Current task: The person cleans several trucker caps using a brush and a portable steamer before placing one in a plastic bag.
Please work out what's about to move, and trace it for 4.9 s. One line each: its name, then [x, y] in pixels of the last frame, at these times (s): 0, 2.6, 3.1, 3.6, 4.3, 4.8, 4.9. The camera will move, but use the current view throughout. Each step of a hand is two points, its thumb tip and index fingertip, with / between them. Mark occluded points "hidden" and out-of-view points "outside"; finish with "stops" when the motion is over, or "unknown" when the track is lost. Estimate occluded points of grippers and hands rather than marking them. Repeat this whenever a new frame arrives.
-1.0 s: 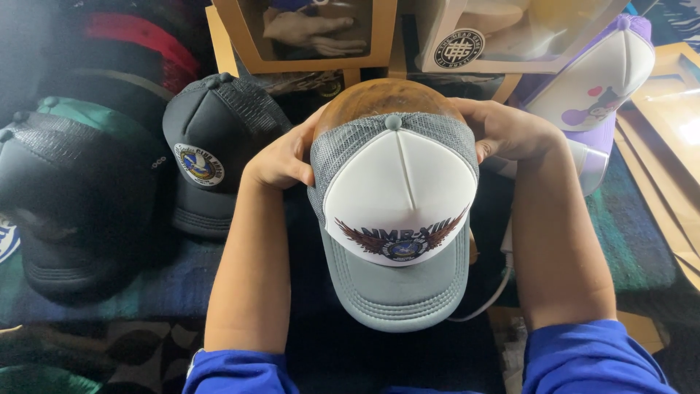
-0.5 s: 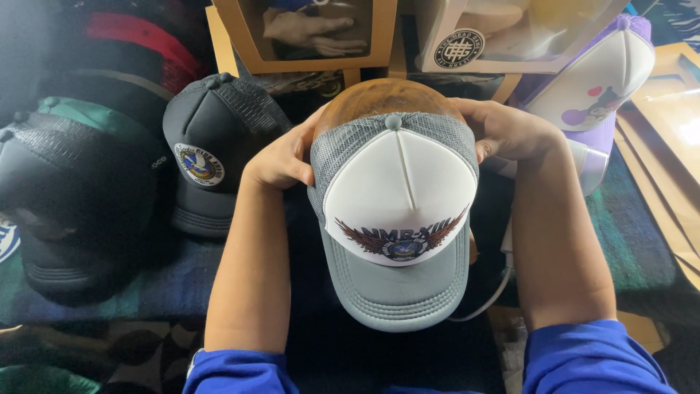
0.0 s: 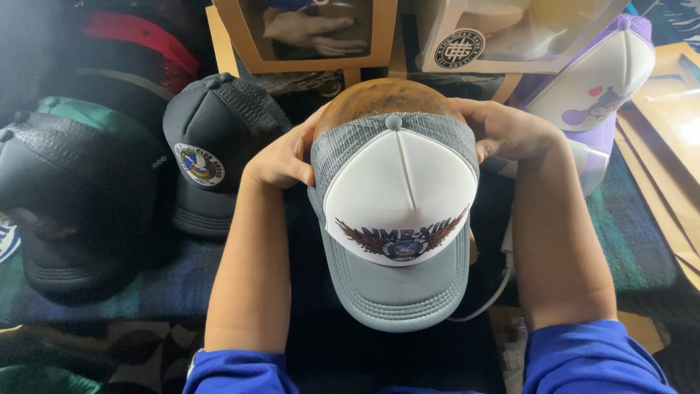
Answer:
gray and white trucker cap with winged logo: [396, 213] [396, 213] [395, 213] [393, 222] [379, 226] [380, 230] [446, 220]
wooden hat block: [388, 137] [388, 137] [388, 137] [397, 147] [390, 147] [400, 156] [404, 158]
left hand: [321, 189]/[354, 95] [321, 190]/[353, 93] [321, 189]/[353, 93] [314, 184]/[358, 100] [324, 192]/[350, 95] [319, 181]/[344, 103] [368, 186]/[381, 116]
right hand: [468, 160]/[424, 123] [468, 160]/[428, 126] [468, 160]/[425, 124] [499, 177]/[522, 120] [434, 264]/[448, 251] [457, 265]/[457, 251] [552, 243]/[544, 219]

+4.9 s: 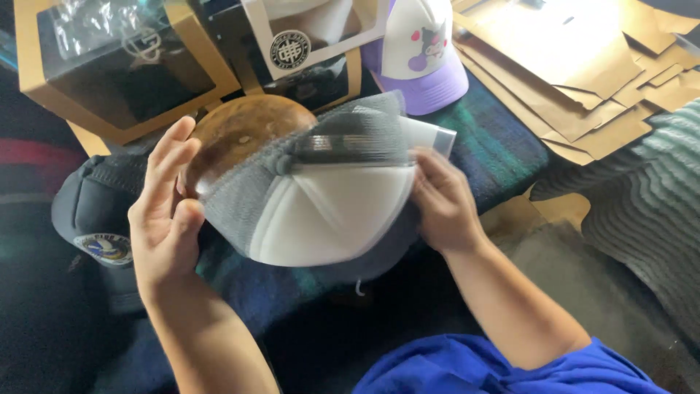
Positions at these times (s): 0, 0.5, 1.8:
gray and white trucker cap with winged logo: [317, 197] [440, 50] [428, 64]
left hand: [198, 202]/[197, 141] [466, 111]/[454, 71] [341, 199]/[340, 182]
right hand: [406, 177]/[396, 161] [485, 55]/[486, 43] [485, 65]/[488, 46]

